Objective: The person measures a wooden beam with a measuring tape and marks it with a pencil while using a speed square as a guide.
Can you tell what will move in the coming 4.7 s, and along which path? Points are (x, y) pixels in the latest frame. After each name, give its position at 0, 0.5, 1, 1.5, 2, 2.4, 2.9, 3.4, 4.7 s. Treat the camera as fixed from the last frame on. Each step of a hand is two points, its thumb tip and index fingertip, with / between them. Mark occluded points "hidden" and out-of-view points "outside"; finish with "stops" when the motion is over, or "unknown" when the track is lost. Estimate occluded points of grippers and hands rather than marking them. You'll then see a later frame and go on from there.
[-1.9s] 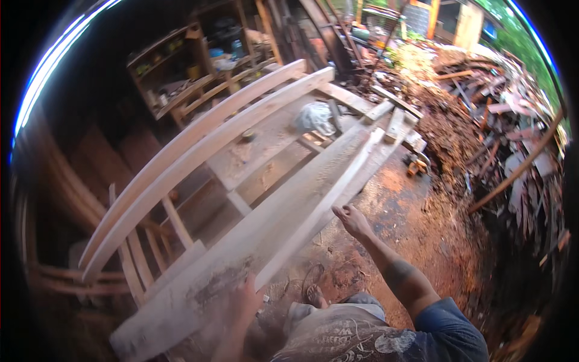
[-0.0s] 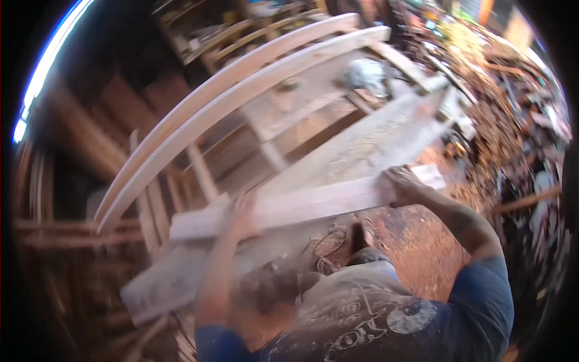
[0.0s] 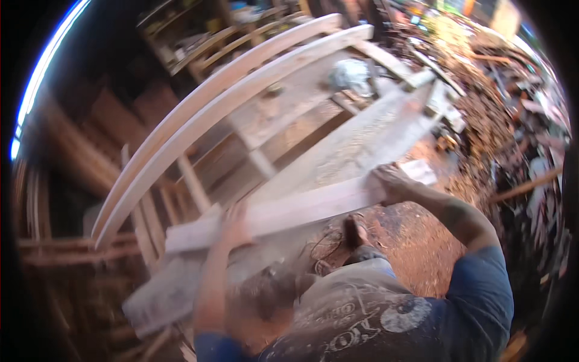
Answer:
straight pale wooden beam: (305, 207) (309, 167) (357, 191) (350, 204) (356, 202) (347, 206) (329, 198) stops
yellow tape measure with blue blade: (272, 91) (272, 91) (272, 91) (272, 91) (272, 91) (271, 94) (275, 103) (273, 196) (324, 207)
pen with blue ends: hidden (257, 118) (257, 118) (257, 118) (270, 98) (277, 83) (288, 81) (319, 147) hidden
left hand: (258, 240)/(244, 201) (264, 194)/(245, 186) (315, 214)/(295, 213) (309, 209)/(299, 210) (307, 211)/(305, 209) (305, 211)/(303, 209) (322, 178)/(289, 168) (276, 191)/(268, 181) (231, 294)/(224, 291)
right hand: (383, 200)/(373, 173) (376, 128)/(361, 110) (404, 129)/(398, 121) (262, 118)/(260, 115) (279, 107)/(276, 107) (269, 97)/(276, 89) (276, 100)/(282, 91) (312, 165)/(294, 143) (407, 120)/(403, 121)

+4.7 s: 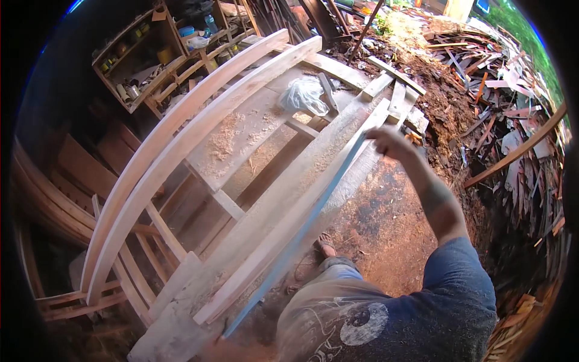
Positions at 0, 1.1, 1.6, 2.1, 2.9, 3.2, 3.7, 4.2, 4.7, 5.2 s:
yellow tape measure with blue blade: (294, 244) (278, 240) (279, 239) (282, 236) (307, 205) (286, 239) (282, 239) (294, 225) (308, 208) (307, 209)
left hand: (225, 336)/(218, 334) (200, 324)/(199, 323) (199, 323)/(199, 321) (200, 325)/(200, 320) (195, 330)/(193, 331) (204, 328)/(200, 330) (201, 324)/(201, 325) (197, 327)/(193, 330) stops
right hand: (368, 136)/(364, 137) (386, 96)/(388, 99) (390, 97)/(393, 101) (392, 96)/(388, 98) (388, 106)/(390, 108) (393, 96)/(393, 98) (393, 96)/(394, 99) (397, 96)/(397, 98) (394, 83)/(392, 92) (388, 89)/(393, 98)

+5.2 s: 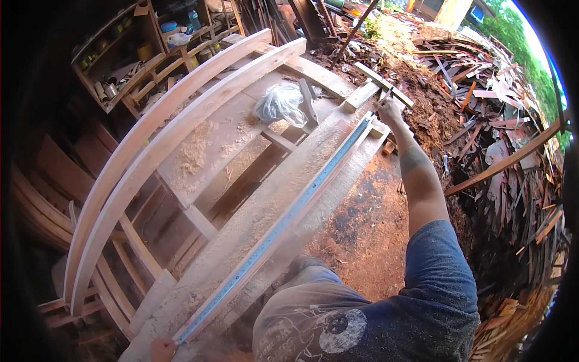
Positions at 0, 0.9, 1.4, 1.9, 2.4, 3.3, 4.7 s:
yellow tape measure with blue blade: (282, 224) (271, 246) (193, 326) (186, 332) (187, 333) (187, 333) (204, 361)
pen with blue ends: hidden hidden (181, 306) (187, 313) (186, 316) (187, 318) (194, 327)
left hand: (174, 345)/(174, 347) (178, 344)/(177, 346) (181, 339)/(180, 338) (180, 339)/(179, 337) (180, 339)/(179, 338) (182, 339)/(180, 338) (196, 357)/(193, 346)
right hand: (374, 101)/(378, 110) (310, 90)/(309, 94) (179, 323)/(180, 318) (180, 326)/(185, 322) (179, 329)/(184, 325) (179, 329)/(184, 325) (198, 341)/(201, 339)

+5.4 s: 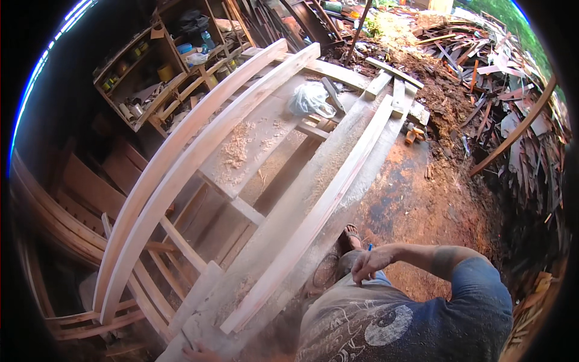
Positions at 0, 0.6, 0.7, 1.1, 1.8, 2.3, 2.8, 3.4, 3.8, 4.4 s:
straight pale wooden beam: (318, 215) (318, 215) (354, 194) (359, 200) (358, 194) (345, 188) (344, 175) stops
yellow tape measure with blue blade: (188, 346) (206, 357) stops
pen with blue ends: (369, 252) (327, 75) (316, 71) (306, 82) (304, 43) (360, 44) (389, 131) (397, 109) (389, 111) (391, 109)
metal try square with dark handle: hidden hidden hidden hidden (318, 68) (350, 65) (366, 136) (377, 99) (368, 103) (371, 101)
left hand: (196, 341)/(181, 344) (282, 242)/(267, 242) (303, 230)/(291, 229) (315, 214)/(310, 218) (315, 212)/(311, 217) (313, 208)/(307, 209) (389, 140)/(373, 133) (393, 126)/(387, 115) (387, 126)/(382, 110) (386, 125)/(382, 112)
right hand: (351, 272)/(357, 280) (324, 76)/(329, 84) (318, 76)/(322, 81) (309, 83)/(311, 83) (310, 50)/(310, 48) (357, 51)/(359, 55) (385, 141)/(381, 147) (392, 116)/(395, 124) (387, 116)/(389, 123) (388, 111)/(391, 120)

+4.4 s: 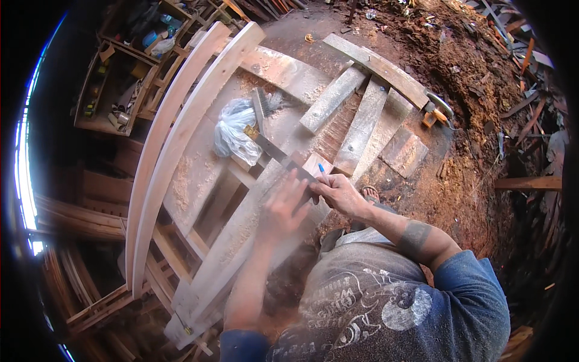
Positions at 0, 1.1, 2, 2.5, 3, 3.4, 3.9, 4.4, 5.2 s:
pen with blue ends: (323, 173) (353, 177) (345, 181) (341, 184) (325, 193) (351, 171) (377, 149) (333, 144) (327, 147)
metal try square with dark handle: (288, 162) (286, 160) (286, 160) (285, 160) (292, 180) (299, 165) (305, 149) (305, 144) (305, 143)
left hand: (306, 204)/(305, 181) (308, 204)/(307, 180) (308, 204)/(309, 179) (306, 205)/(306, 180) (296, 199)/(289, 193) (292, 207)/(286, 198) (309, 194)/(308, 178) stops
right hand: (311, 183)/(315, 198) (334, 167)/(331, 175) (327, 180)/(327, 178) (323, 180)/(323, 179) (315, 201)/(314, 210) (332, 185)/(332, 192) (360, 144)/(351, 152) (316, 162)/(319, 160) (314, 167)/(317, 164)

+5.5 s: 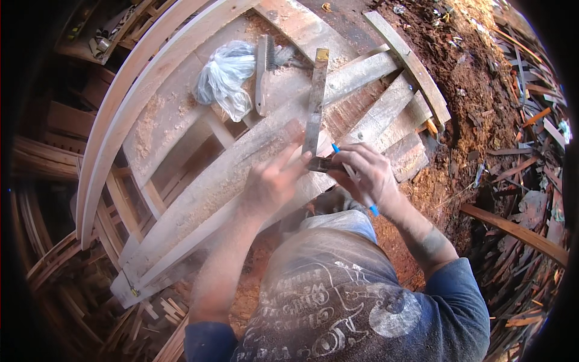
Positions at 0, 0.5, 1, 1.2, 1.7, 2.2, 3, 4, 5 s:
pen with blue ends: (355, 179) (347, 186) (349, 186) (349, 186) (351, 127) (342, 135) (335, 117) (223, 271) (120, 263)
metal try square with dark handle: (315, 115) (313, 115) (314, 114) (313, 115) (314, 116) (315, 113) (315, 112) (162, 266) (138, 271)
left hand: (300, 171)/(308, 155) (298, 172)/(308, 153) (294, 172)/(307, 154) (292, 171)/(306, 156) (299, 170)/(309, 154) (301, 169)/(306, 156) (299, 167)/(306, 154) (184, 281)/(186, 273) (148, 281)/(148, 277)
right hand: (335, 168)/(335, 158) (332, 177)/(330, 167) (332, 178)/(330, 167) (332, 179)/(332, 166) (326, 145)/(325, 141) (317, 155)/(319, 149) (319, 140)/(318, 137) (213, 267)/(204, 264) (130, 269)/(128, 268)

